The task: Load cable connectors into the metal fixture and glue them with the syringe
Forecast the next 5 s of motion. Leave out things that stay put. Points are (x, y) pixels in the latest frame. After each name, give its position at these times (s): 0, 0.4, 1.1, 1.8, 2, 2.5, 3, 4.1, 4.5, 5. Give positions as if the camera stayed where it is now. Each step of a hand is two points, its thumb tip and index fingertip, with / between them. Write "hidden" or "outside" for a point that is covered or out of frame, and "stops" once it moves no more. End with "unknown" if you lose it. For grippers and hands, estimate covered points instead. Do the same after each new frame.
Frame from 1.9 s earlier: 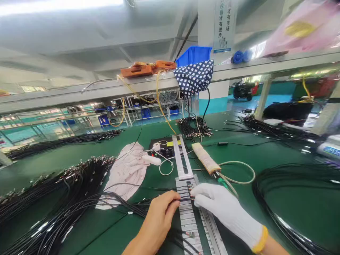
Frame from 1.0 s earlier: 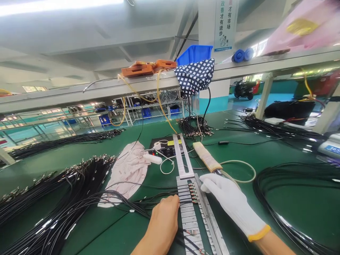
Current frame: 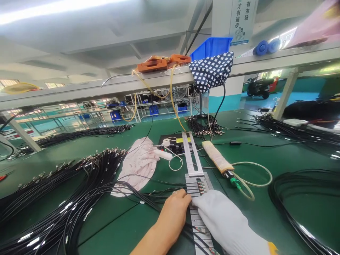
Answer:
black cable with metal connector: (191, 203) (192, 201) (191, 196) (191, 196) hidden hidden hidden hidden hidden hidden
black cable with metal connector: (191, 226) (191, 226) (188, 224) (192, 212) (199, 209) (197, 204) (199, 203) (197, 203) (198, 208) (197, 205)
left hand: (184, 199)/(191, 206) (183, 200)/(190, 207) (179, 222)/(185, 229) (188, 209)/(190, 216) (193, 205)/(198, 213) (188, 204)/(197, 208) (187, 203)/(199, 205) (190, 204)/(199, 208) (190, 225)/(198, 205) (182, 225)/(196, 203)
right hand: (204, 206)/(196, 204) (204, 204)/(197, 204) (206, 191)/(197, 187) (215, 181)/(208, 180) (215, 181)/(208, 179) (215, 181)/(208, 181) (214, 181)/(208, 180) (206, 201)/(199, 202) (205, 217)/(195, 209) (209, 211)/(201, 210)

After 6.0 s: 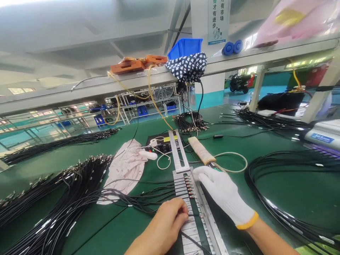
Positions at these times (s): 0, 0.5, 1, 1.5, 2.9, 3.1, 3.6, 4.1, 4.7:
black cable with metal connector: (190, 215) (183, 202) (184, 203) stops
left hand: (182, 214)/(187, 219) (176, 200)/(182, 207) (176, 201)/(183, 206) (177, 199)/(183, 207) (178, 200)/(185, 207) (179, 199)/(184, 208) (181, 201)/(186, 207) (180, 202)/(187, 208) (177, 222)/(183, 209)
right hand: (202, 173)/(194, 174) (202, 173)/(195, 174) (203, 176)/(194, 176) (202, 179)/(194, 179) (202, 180)/(194, 181) (202, 180)/(194, 180) (200, 183)/(192, 183) (195, 202)/(190, 208) (197, 213)/(192, 211)

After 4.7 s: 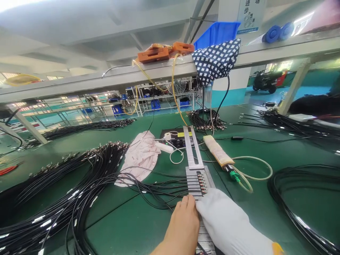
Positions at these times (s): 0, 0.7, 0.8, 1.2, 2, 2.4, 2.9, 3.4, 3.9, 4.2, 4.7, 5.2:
black cable with metal connector: (202, 249) (202, 249) (202, 249) (202, 249) (202, 249) (202, 249) (205, 254) (190, 202) (190, 204) (192, 205) (193, 205) (194, 207)
left hand: (187, 215)/(193, 204) (190, 210)/(194, 198) (193, 209)/(196, 198) (181, 206)/(189, 201) (181, 191)/(190, 197) (185, 200)/(189, 201) outside (181, 201)/(185, 207) (179, 201)/(184, 207) (182, 203)/(186, 207) (181, 206)/(190, 211) (188, 220)/(192, 215)
right hand: (207, 210)/(201, 208) (208, 195)/(197, 193) (208, 198)/(198, 195) (207, 202)/(196, 197) (207, 201)/(197, 198) (205, 199)/(199, 200) (206, 194)/(195, 194) (210, 179)/(204, 179) (214, 176)/(207, 175) (215, 177)/(207, 176) (210, 205)/(202, 208) (207, 216)/(200, 217)

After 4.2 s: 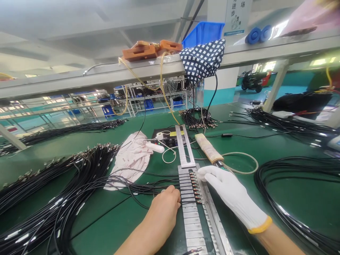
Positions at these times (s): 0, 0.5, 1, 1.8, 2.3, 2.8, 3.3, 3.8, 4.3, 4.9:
black cable with metal connector: (184, 203) (186, 203) (187, 205) (191, 199) hidden hidden hidden hidden hidden hidden
bunch of black cables: (134, 187) (134, 187) (134, 187) (134, 187) (134, 187) (103, 181) (119, 183) (115, 184) (119, 186) (123, 187)
left hand: (174, 202)/(178, 207) (174, 206)/(182, 210) (181, 219)/(185, 214) (182, 214)/(188, 199) (159, 193)/(172, 194) (107, 180)/(101, 184) (114, 188)/(122, 184) (114, 185)/(116, 187) (117, 187)/(122, 186) (119, 186)/(122, 188)
right hand: (205, 174)/(198, 174) (201, 202)/(194, 206) (199, 213)/(193, 215) (200, 188)/(192, 190) (195, 201)/(184, 197) (188, 199)/(186, 197) (192, 198)/(187, 196) (198, 201)/(188, 197) (191, 205)/(189, 196) (191, 199)/(187, 196)

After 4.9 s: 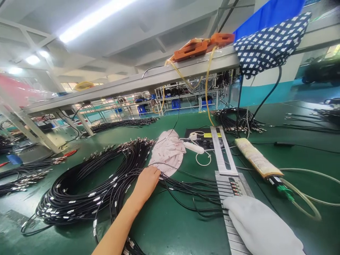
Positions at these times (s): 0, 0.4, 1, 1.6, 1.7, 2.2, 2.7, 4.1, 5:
bunch of black cables: (158, 176) (151, 173) (152, 174) (141, 171) (141, 170) (157, 179) (156, 175) (164, 177) (164, 177)
left hand: (156, 175)/(159, 177) (151, 172)/(154, 172) (153, 171)/(155, 173) (140, 169)/(143, 169) (140, 169)/(144, 168) (157, 181)/(158, 184) (153, 177)/(157, 180) (221, 190)/(233, 188) (221, 194)/(237, 190)
right hand: (233, 208)/(226, 204) (239, 210)/(225, 205) (240, 209)/(225, 206) (242, 210)/(228, 207) (241, 210)/(228, 206) (238, 210)/(227, 207) (238, 209)/(227, 213) (260, 182)/(245, 181) (257, 183)/(245, 182)

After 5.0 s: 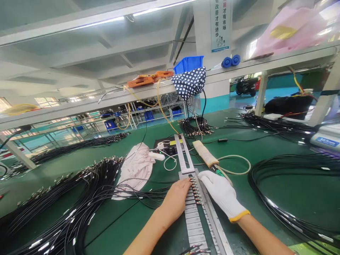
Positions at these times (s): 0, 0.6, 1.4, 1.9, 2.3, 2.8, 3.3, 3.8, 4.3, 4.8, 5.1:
bundle of black cables with connectors: (186, 251) outside (195, 251) outside stops
black cable with metal connector: hidden hidden hidden (170, 247) (176, 214) (186, 210) (187, 208) (187, 208) (188, 207) (188, 206) (188, 209)
left hand: (183, 194)/(195, 186) outside outside (169, 251)/outside (170, 219)/(173, 225) (178, 208)/(181, 216) (178, 205)/(179, 213) (175, 206)/(180, 210) (176, 205)/(180, 212) (179, 203)/(182, 213) (180, 205)/(183, 217)

